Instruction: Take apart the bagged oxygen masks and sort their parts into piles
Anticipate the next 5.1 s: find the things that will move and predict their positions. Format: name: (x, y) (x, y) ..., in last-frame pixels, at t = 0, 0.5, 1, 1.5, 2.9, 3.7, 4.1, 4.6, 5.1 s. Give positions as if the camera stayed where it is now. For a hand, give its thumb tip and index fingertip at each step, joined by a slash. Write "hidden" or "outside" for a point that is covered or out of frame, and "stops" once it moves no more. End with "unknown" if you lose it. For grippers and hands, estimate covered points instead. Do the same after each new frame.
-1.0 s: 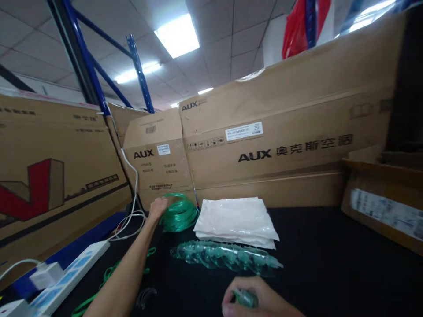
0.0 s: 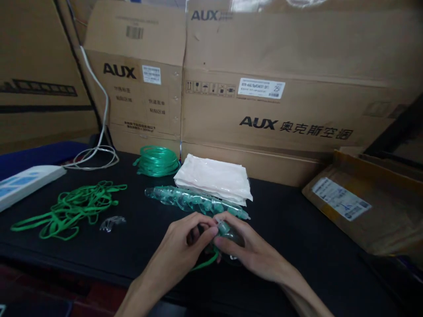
clear green oxygen mask: (226, 237) (225, 235) (218, 254) (225, 272) (225, 253) (228, 254) (231, 252) (229, 254) (222, 259)
green elastic strap: (207, 260) (215, 243) (213, 253) (217, 251) (196, 252) (196, 259) (193, 271) (196, 265) (181, 291)
left hand: (216, 227)/(217, 231) (217, 242)/(216, 221) (213, 243)/(221, 253) (205, 230)/(210, 239) (215, 251)/(212, 251) (216, 246)/(212, 251) (213, 256)/(211, 264) (215, 247)/(214, 254) (208, 266)/(202, 283)
right hand: (215, 239)/(213, 233) (222, 226)/(215, 216) (220, 248)/(221, 247) (225, 261)/(227, 273) (224, 255)/(222, 252) (225, 244)/(225, 246) (226, 243)/(231, 248) (224, 245)/(226, 250) (221, 249)/(228, 257)

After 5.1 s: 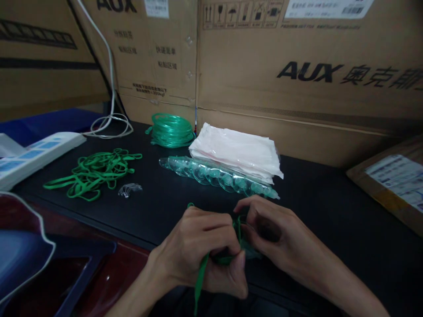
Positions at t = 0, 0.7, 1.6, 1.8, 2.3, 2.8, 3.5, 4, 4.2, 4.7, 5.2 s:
clear green oxygen mask: (250, 240) (258, 271) (291, 249) (292, 253) (291, 245) (291, 239) (296, 244) (292, 247) (288, 247) (304, 248) (304, 247)
green elastic strap: (204, 266) (81, 150) hidden hidden hidden hidden hidden hidden hidden hidden hidden
metal nose clip: hidden hidden hidden hidden (271, 238) (268, 232) (281, 240) (278, 244) (276, 245) (288, 237) (290, 237)
left hand: (235, 246)/(227, 262) (101, 128)/(100, 143) (228, 199)/(217, 194) (289, 239)/(274, 222) (265, 234)/(278, 232) (269, 226)/(264, 244) (282, 244)/(278, 239) (274, 248)/(267, 241) (270, 246)/(265, 241) (284, 243)/(279, 245) (292, 244)/(287, 251)
right hand: (247, 228)/(258, 238) (263, 261)/(273, 261) (312, 248)/(304, 247) (303, 249)/(303, 249) (282, 272)/(281, 227) (288, 257)/(286, 222) (295, 251)/(276, 217) (284, 253)/(278, 229) (281, 252)/(272, 233) (295, 241)/(280, 228) (297, 240)/(282, 228)

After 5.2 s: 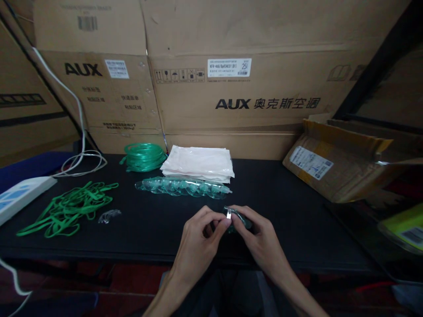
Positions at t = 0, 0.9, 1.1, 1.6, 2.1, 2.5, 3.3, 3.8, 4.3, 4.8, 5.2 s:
clear green oxygen mask: (237, 219) (235, 221) (236, 219) (235, 223) (230, 219) (229, 219) (226, 224) (224, 227) stops
metal nose clip: (229, 216) (228, 214) (230, 215) (226, 220) (219, 218) (214, 219) (210, 221) (159, 226) (113, 218) (108, 216) hidden
left hand: (228, 219)/(230, 226) (228, 218)/(229, 225) (229, 220)/(230, 225) (224, 225)/(231, 214) (219, 227)/(223, 211) (216, 226)/(220, 212) (211, 228)/(218, 213) (161, 232)/(163, 219) (111, 230)/(117, 205) (114, 216)/(107, 212) (115, 212)/(109, 209)
right hand: (231, 216)/(225, 212) (231, 217)/(224, 214) (231, 216)/(225, 213) (230, 214)/(226, 209) (227, 219)/(226, 215) (224, 227)/(222, 211) (223, 230)/(218, 214) stops

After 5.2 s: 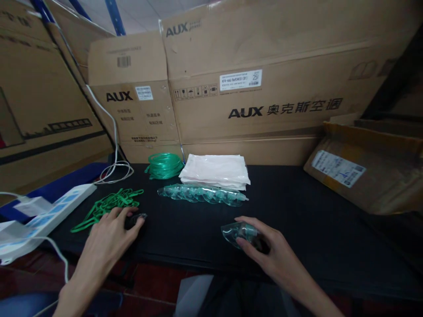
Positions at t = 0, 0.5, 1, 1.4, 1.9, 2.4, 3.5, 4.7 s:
clear green oxygen mask: (240, 233) (262, 196) (255, 197) (249, 199) (242, 197) (223, 198) hidden hidden
stack of nested green masks: (223, 196) (228, 197) (227, 195) (227, 197) (220, 195) (208, 198) (191, 213) (190, 196)
stack of nested green masks: (180, 192) (174, 192) (176, 192) (176, 192) (170, 192) (171, 194) (189, 190) (189, 190)
left hand: (143, 215)/(138, 212) (222, 198)/(226, 192) (227, 196)/(230, 190) (227, 196)/(230, 191) (205, 182)/(208, 179) (197, 196)/(200, 189) (160, 183)/(168, 177) (178, 208)/(171, 212)
right hand: (238, 238)/(234, 222) (255, 202)/(255, 192) (245, 201)/(242, 189) (241, 204)/(234, 192) (231, 200)/(226, 188) (213, 204)/(212, 192) (180, 226)/(177, 207) (231, 172)/(236, 163)

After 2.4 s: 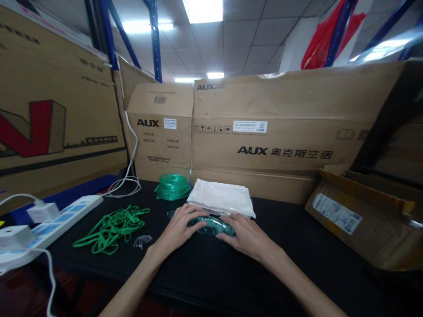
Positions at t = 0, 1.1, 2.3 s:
stack of nested green masks: (213, 226) (194, 241) (194, 221)
stack of nested green masks: (182, 217) (201, 215) (201, 215)
left hand: (206, 223)/(209, 216) (178, 205)/(184, 200) (189, 234)/(180, 237)
right hand: (221, 234)/(219, 221) (187, 254)/(186, 232) (240, 203)/(245, 194)

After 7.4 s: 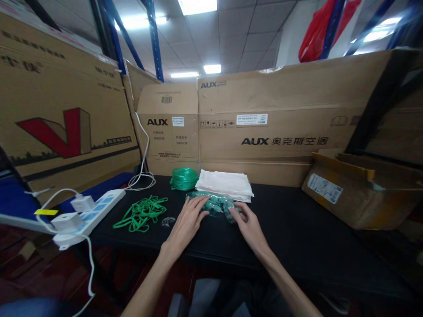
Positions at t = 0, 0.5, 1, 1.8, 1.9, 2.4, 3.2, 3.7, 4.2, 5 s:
clear green oxygen mask: (229, 211) (228, 224) (226, 223) (227, 222) (227, 224) (225, 224) (225, 225) (224, 225) (219, 228) (222, 234)
stack of nested green masks: (213, 209) (205, 205) stops
metal nose clip: hidden hidden (179, 220) (209, 227) (213, 228) (206, 229) (206, 229) (206, 229) hidden hidden
metal nose clip: hidden hidden hidden hidden hidden hidden (177, 222) (189, 221) (213, 222) (222, 223)
left hand: (205, 211)/(210, 199) (176, 222)/(174, 219) (178, 225)/(177, 221) (205, 223)/(206, 225) (209, 225)/(210, 228) (168, 232)/(169, 231) (176, 221)/(173, 218) (188, 224)/(189, 216) (215, 221)/(214, 221) (222, 222)/(223, 225)
right hand: (231, 208)/(230, 206) (231, 222)/(229, 219) (232, 222)/(229, 220) (232, 224)/(230, 219) (232, 223)/(230, 219) (232, 224)/(229, 220) (232, 225)/(229, 220) (231, 226)/(229, 219) (228, 231)/(227, 220) (227, 234)/(225, 226)

